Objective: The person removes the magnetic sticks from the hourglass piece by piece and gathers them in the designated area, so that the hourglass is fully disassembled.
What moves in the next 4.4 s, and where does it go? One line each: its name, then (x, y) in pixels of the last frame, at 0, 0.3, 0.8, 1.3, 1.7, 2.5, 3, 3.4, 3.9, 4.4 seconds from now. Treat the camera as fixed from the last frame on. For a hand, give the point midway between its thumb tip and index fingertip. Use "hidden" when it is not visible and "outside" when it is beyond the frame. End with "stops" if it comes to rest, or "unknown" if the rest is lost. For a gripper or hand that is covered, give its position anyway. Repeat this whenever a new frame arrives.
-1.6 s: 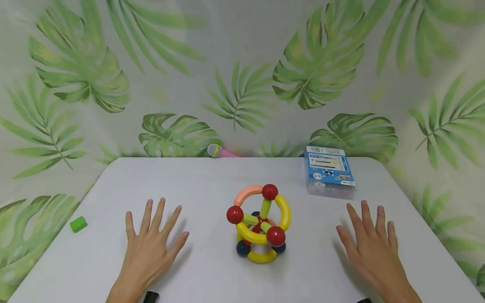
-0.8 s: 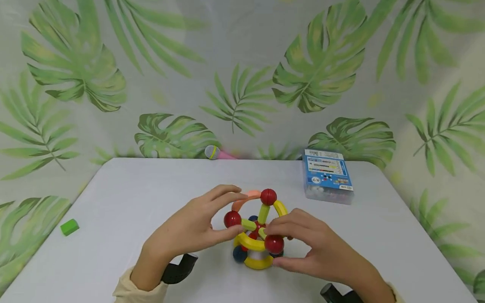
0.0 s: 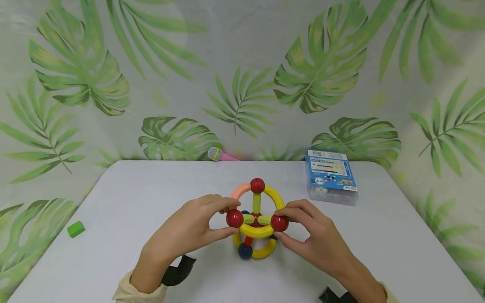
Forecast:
magnetic hourglass structure: (255, 232) (256, 233) (256, 234) (255, 235) (253, 235) (245, 238) (237, 237) (236, 237) (238, 237) (243, 237)
yellow curved magnetic stick: (256, 232) (256, 231) (257, 232) (255, 233) (264, 237) (288, 222) (293, 222) (288, 237) (287, 234) (291, 231)
yellow curved magnetic stick: (275, 196) (274, 196) (273, 197) (273, 196) (270, 196) (265, 203) (257, 205) (258, 205) (260, 204) (265, 204)
pink curved magnetic stick: (240, 190) (239, 191) (239, 191) (239, 193) (236, 191) (230, 191) (224, 190) (225, 189) (226, 189) (230, 190)
red magnetic ball: (280, 221) (280, 220) (279, 222) (281, 216) (278, 215) (268, 223) (257, 224) (258, 224) (262, 224) (267, 225)
red magnetic ball: (235, 219) (234, 219) (236, 220) (238, 221) (231, 218) (217, 211) (210, 208) (210, 206) (212, 208) (217, 210)
red magnetic ball: (257, 185) (256, 186) (257, 186) (255, 186) (253, 185) (250, 190) (244, 190) (244, 190) (246, 190) (250, 191)
light green straight magnetic stick: (256, 204) (256, 203) (257, 204) (255, 205) (253, 205) (247, 210) (240, 209) (240, 210) (241, 210) (246, 210)
left hand: (242, 220) (241, 222) (242, 223) (246, 226) (238, 221) (223, 213) (216, 211) (215, 210) (218, 211) (223, 212)
right hand: (279, 226) (280, 222) (275, 226) (268, 236) (275, 235) (289, 220) (299, 222) (295, 227) (289, 233) (289, 231)

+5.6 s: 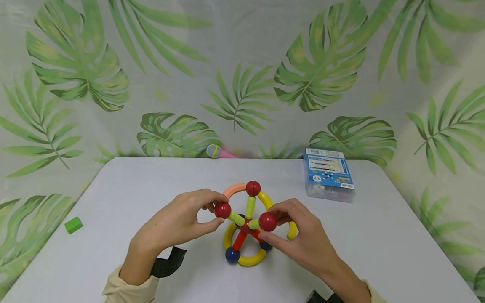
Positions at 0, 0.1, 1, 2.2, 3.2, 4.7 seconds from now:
magnetic hourglass structure: (247, 237) (247, 236) (247, 238) (248, 241) (247, 251) (252, 253)
pink curved magnetic stick: (234, 189) (234, 188) (232, 190) (239, 201) stops
red magnetic ball: (268, 221) (268, 221) (271, 222) (275, 225) (288, 211) (297, 203)
red magnetic ball: (223, 210) (223, 210) (221, 211) (221, 212) (218, 219) (223, 223)
red magnetic ball: (253, 189) (252, 188) (249, 189) (255, 202) stops
light green straight magnetic stick: (250, 208) (250, 208) (248, 208) (255, 216) stops
left hand: (229, 213) (229, 214) (228, 214) (228, 216) (225, 221) (231, 226)
right hand: (267, 223) (268, 223) (272, 220) (273, 226) (287, 211) (302, 203)

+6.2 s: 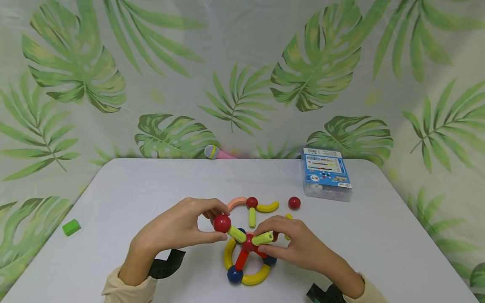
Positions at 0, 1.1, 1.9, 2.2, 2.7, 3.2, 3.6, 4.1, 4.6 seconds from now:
magnetic hourglass structure: (249, 253) (250, 262) (242, 268) stops
yellow curved magnetic stick: (268, 207) (268, 207) (268, 207) (268, 207) (268, 207) (268, 207) (266, 212) (263, 211) (260, 216)
red magnetic ball: (222, 223) (245, 227) (305, 201) (310, 201) (307, 203) stops
left hand: (231, 227) (250, 236) (228, 234) (231, 199) (240, 202) stops
right hand: (259, 241) (251, 225) (308, 201) (313, 200) (311, 203) (311, 202) (313, 200) (268, 212) (264, 218)

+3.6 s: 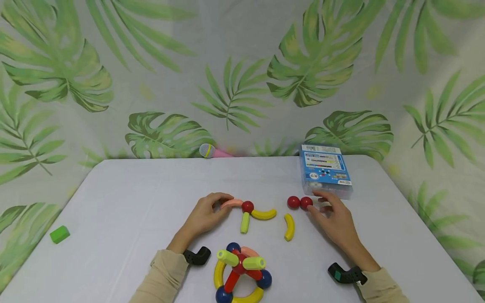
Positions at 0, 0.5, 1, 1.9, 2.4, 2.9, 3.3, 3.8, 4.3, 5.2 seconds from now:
yellow curved magnetic stick: (264, 215) (261, 215) (258, 220) (264, 223) (266, 223) (295, 224) (298, 227) (297, 226) (297, 227) (298, 230)
right hand: (312, 200) (266, 213) (263, 219) (263, 224) (264, 222) (294, 222) (297, 225) (296, 225) (295, 227) (292, 230)

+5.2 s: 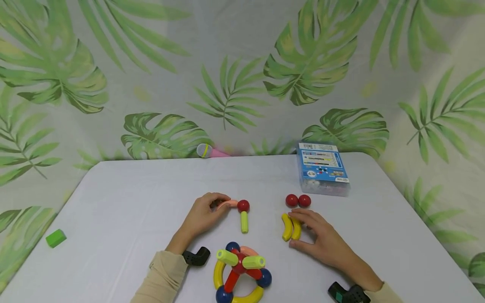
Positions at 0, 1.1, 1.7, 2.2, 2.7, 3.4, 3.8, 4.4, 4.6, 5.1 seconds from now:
pink curved magnetic stick: (230, 204) (232, 207) (241, 209) (246, 210) (253, 214) (259, 219) (266, 217) (274, 212) (287, 211) (313, 222)
red magnetic ball: (243, 206) (250, 215) (249, 219) (252, 221) (256, 220) (254, 215) stops
light green straight magnetic stick: (244, 221) (247, 230) (244, 234) (245, 236) (244, 233) (247, 224) (246, 220) (242, 217) stops
left hand: (234, 203) (239, 205) (247, 211) (249, 216) (251, 218) (253, 218) (251, 216) stops
right hand: (291, 228) (256, 216) (258, 217) (258, 215) (258, 218) (257, 219) (264, 218) (284, 214) (298, 215) (322, 229)

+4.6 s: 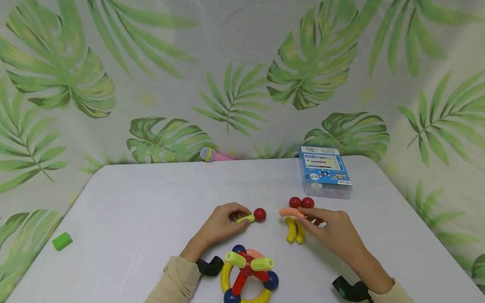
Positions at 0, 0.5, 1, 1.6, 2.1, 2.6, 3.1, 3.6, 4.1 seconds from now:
pink curved magnetic stick: (292, 212) (317, 223) (315, 229) (310, 229) stops
red magnetic ball: (259, 215) (260, 215) (260, 215) (260, 214) (260, 215) (262, 217) (265, 225) (267, 229) (295, 211)
right hand: (302, 216) (326, 230) (318, 232) (312, 232) (310, 232) (297, 222) (268, 225) (270, 229) (298, 212)

